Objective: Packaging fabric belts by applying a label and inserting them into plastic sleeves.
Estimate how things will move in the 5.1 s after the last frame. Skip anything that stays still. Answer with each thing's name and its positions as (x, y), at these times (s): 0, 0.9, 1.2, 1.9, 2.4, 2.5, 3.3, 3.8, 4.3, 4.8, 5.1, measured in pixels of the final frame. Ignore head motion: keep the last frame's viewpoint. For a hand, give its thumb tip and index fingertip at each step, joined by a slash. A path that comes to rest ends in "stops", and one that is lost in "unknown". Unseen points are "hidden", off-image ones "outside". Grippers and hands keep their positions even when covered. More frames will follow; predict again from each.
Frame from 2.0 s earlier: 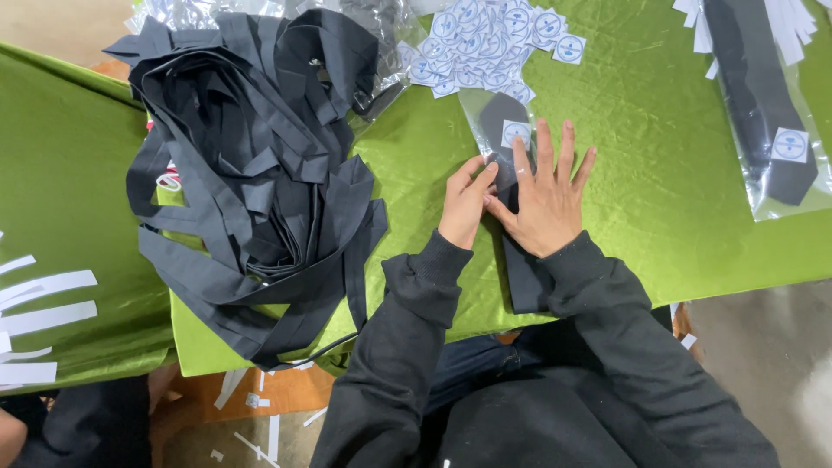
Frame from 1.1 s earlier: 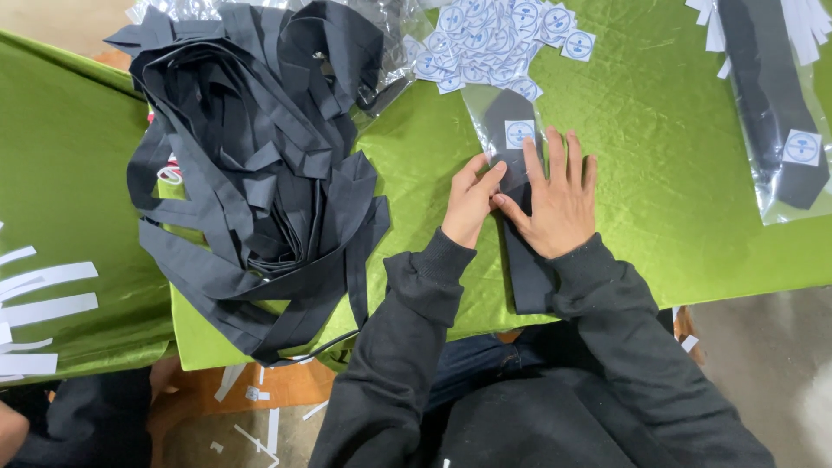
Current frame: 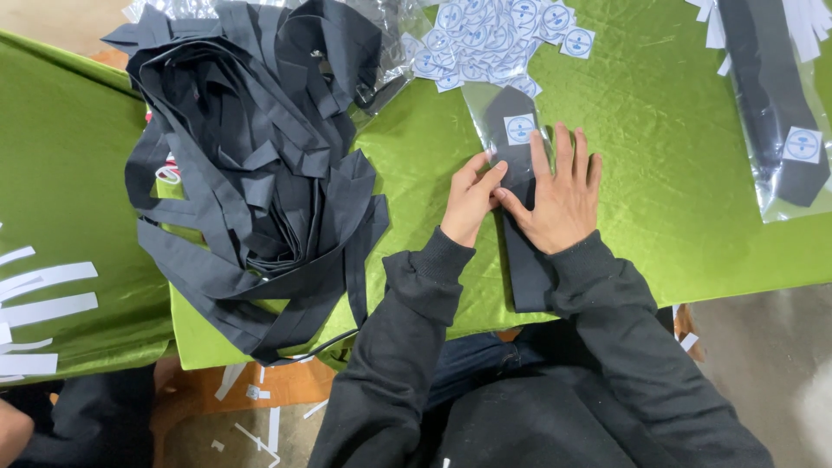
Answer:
folded black fabric tie: (519, 198) (521, 202) (531, 196) (533, 193) (516, 205) (516, 205) (520, 180) (528, 139) (526, 138) (525, 133) (529, 131)
clear plastic sleeve with label: (504, 131) (505, 135) (510, 129) (508, 132) (496, 144) (493, 144) (515, 147) (524, 129) stops
left hand: (505, 164)/(502, 153) (499, 168)/(493, 147) (502, 171)/(494, 149) (498, 161)/(509, 166) (505, 162)/(502, 156) (503, 169)/(501, 155) (506, 197)/(501, 166) (523, 204)/(512, 164) (513, 198)/(505, 161) (518, 200)/(511, 158) (524, 202)/(513, 158)
right hand: (496, 189)/(535, 132) (513, 321)/(521, 276) (525, 301)/(525, 274) (573, 283)/(544, 256) (559, 302)/(531, 271) (559, 302)/(533, 269) (555, 281)/(541, 265) (568, 234)/(556, 228) (535, 246)/(545, 233) (531, 242)/(541, 220) (539, 233)/(543, 223)

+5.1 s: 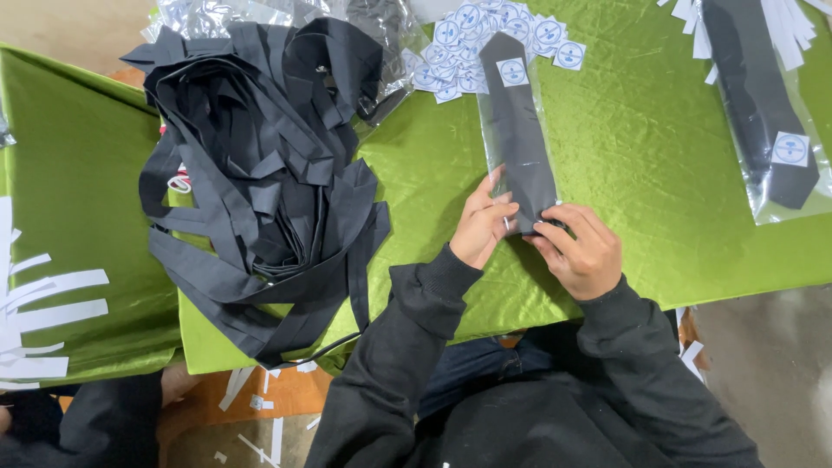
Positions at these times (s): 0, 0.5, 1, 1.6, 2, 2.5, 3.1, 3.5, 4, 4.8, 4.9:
folded black fabric tie: (520, 137) (553, 154) (534, 150) (524, 144) (526, 146) (517, 147) (529, 136) (520, 141) stops
clear plastic sleeve with label: (519, 131) (555, 149) (542, 143) (529, 141) (530, 141) (521, 141) (534, 132) (524, 137) stops
left hand: (518, 205)/(507, 163) (525, 205)/(523, 175) (455, 168)/(447, 150) (439, 173)/(410, 143) (428, 170)/(408, 144) (477, 175)/(463, 138) (478, 186)/(465, 145) (484, 186)/(462, 146) (478, 189)/(452, 148) (431, 196)/(451, 160) (426, 191)/(444, 161)
right hand: (531, 232)/(535, 224) (512, 254)/(523, 247) (578, 166)/(584, 164) (623, 87)/(624, 78) (628, 87)/(627, 83) (536, 131)/(535, 116) (470, 179)/(456, 144) (514, 147)/(500, 119) (545, 112)/(540, 88) (635, 109)/(607, 84) (620, 114)/(603, 83)

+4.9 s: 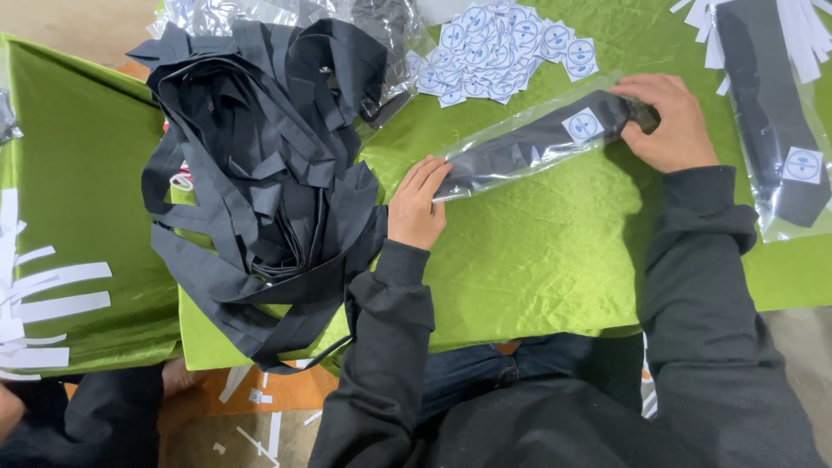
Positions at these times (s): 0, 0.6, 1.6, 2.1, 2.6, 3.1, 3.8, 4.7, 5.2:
folded black fabric tie: (530, 146) (514, 140) (511, 145) (517, 147) (514, 145) (529, 141) stops
clear plastic sleeve with label: (536, 143) (522, 139) (519, 144) (521, 145) (519, 145) (534, 141) stops
left hand: (429, 195)/(448, 165) (412, 167)/(406, 150) (423, 172)/(406, 155) (429, 174)/(407, 158) (401, 166)/(388, 150) (476, 182)/(477, 146) (485, 181)/(480, 143) (489, 183)/(482, 146) (481, 187)/(476, 153)
right hand: (631, 122)/(614, 90) (627, 98)/(630, 82) (619, 106)/(623, 83) (618, 107)/(623, 84) (638, 92)/(642, 82) (472, 170)/(461, 145) (481, 157)/(470, 129) (584, 99)/(576, 78) (675, 66)/(646, 62)

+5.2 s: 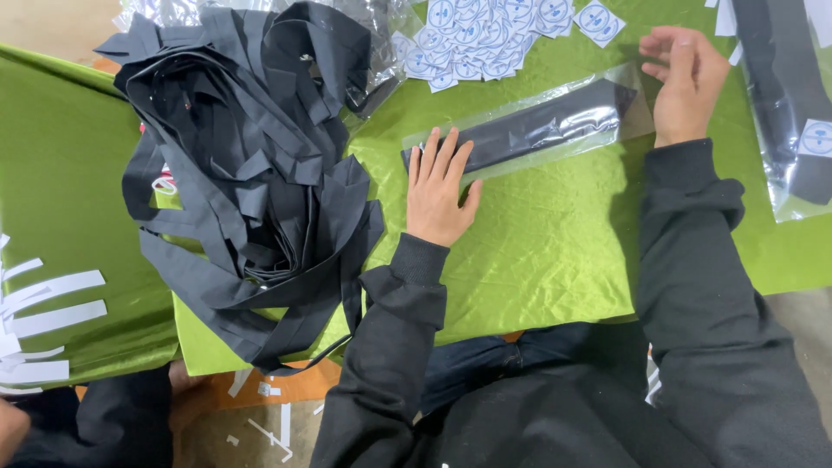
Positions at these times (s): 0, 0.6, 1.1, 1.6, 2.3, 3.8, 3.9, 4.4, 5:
folded black fabric tie: (521, 131) (524, 129) (503, 111) (514, 123) (520, 114) (508, 128) (511, 138) (515, 148) (531, 132)
clear plastic sleeve with label: (528, 130) (530, 128) (510, 111) (520, 118) (524, 110) (512, 124) (516, 131) (518, 139) (535, 127)
left hand: (477, 178)/(471, 143) (431, 167)/(432, 144) (400, 152)/(400, 147) (411, 153)/(386, 138) (483, 178)/(477, 134) (419, 156)/(415, 150) (408, 153)/(404, 147) (404, 150)/(397, 138) (477, 173)/(476, 135)
right hand: (683, 39)/(651, 36) (640, 84)/(623, 61) (622, 79)/(623, 63) (646, 63)/(651, 38) (477, 171)/(458, 137) (589, 90)/(595, 79) (609, 73)/(616, 67) (624, 65)/(623, 80) (483, 164)/(461, 130)

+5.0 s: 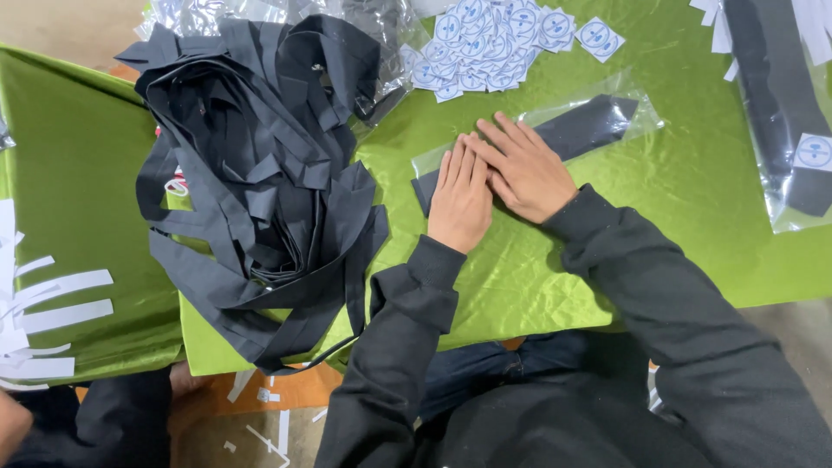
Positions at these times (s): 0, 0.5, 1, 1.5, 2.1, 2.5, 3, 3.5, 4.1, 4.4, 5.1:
folded black fabric tie: (536, 143) (528, 151) (525, 151) (525, 149) (517, 143) (504, 137) (520, 137) stops
clear plastic sleeve with label: (539, 138) (532, 145) (529, 144) (529, 144) (522, 140) (511, 135) (526, 137) (528, 139) (522, 141) (520, 139) (520, 134)
left hand: (483, 182)/(482, 145) (480, 188)/(454, 144) (461, 179)/(439, 148) (396, 194)/(423, 157) (408, 173)/(418, 168) (402, 178)/(418, 184) (421, 179)/(414, 151) (397, 163)/(422, 157) (411, 166)/(401, 156) (412, 163)/(392, 155) (405, 167)/(400, 159)
right hand: (489, 173)/(468, 140) (578, 106)/(570, 78) (630, 91)/(632, 69) (660, 79)/(639, 73) (653, 64)/(636, 66) (600, 97)/(611, 68) (632, 74)/(641, 73) (641, 71)/(637, 70) (635, 73)/(630, 69) (625, 82)/(624, 71) (625, 74)/(645, 42)

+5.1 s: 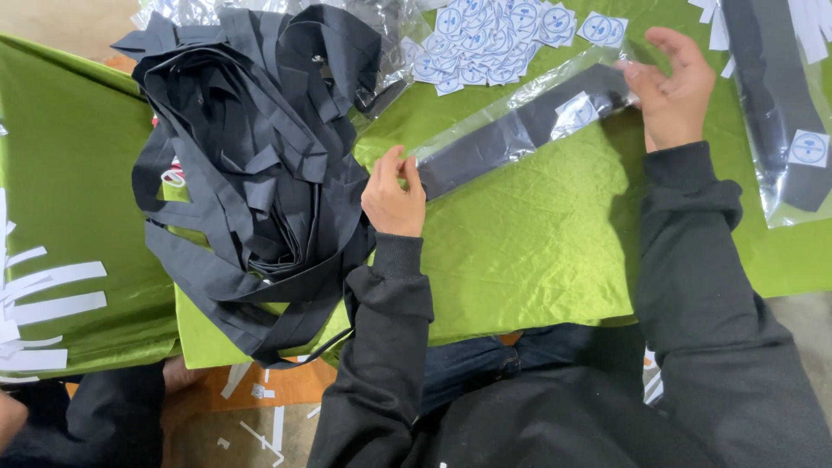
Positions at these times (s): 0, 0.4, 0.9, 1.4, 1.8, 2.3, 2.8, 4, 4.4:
folded black fabric tie: (519, 133) (527, 121) (526, 126) (507, 123) (536, 150) (534, 155) (518, 169) (534, 142) (510, 134)
clear plastic sleeve with label: (523, 126) (534, 116) (534, 123) (512, 120) (543, 145) (543, 149) (521, 157) (533, 136) (512, 130)
left hand: (407, 158)/(401, 150) (480, 187)/(441, 141) (462, 172)/(434, 143) (446, 167)/(435, 155) (487, 208)/(495, 188) (506, 201)/(490, 157) (501, 184)/(494, 154) (514, 245)/(502, 204) (446, 212)/(443, 190)
right hand: (627, 66)/(648, 35) (604, 89)/(639, 31) (665, 43)/(626, 61) (643, 56)/(649, 36) (617, 69)/(663, 25) (610, 88)/(636, 31) (533, 124)/(568, 56) (539, 122)/(546, 75) (549, 113)/(549, 93)

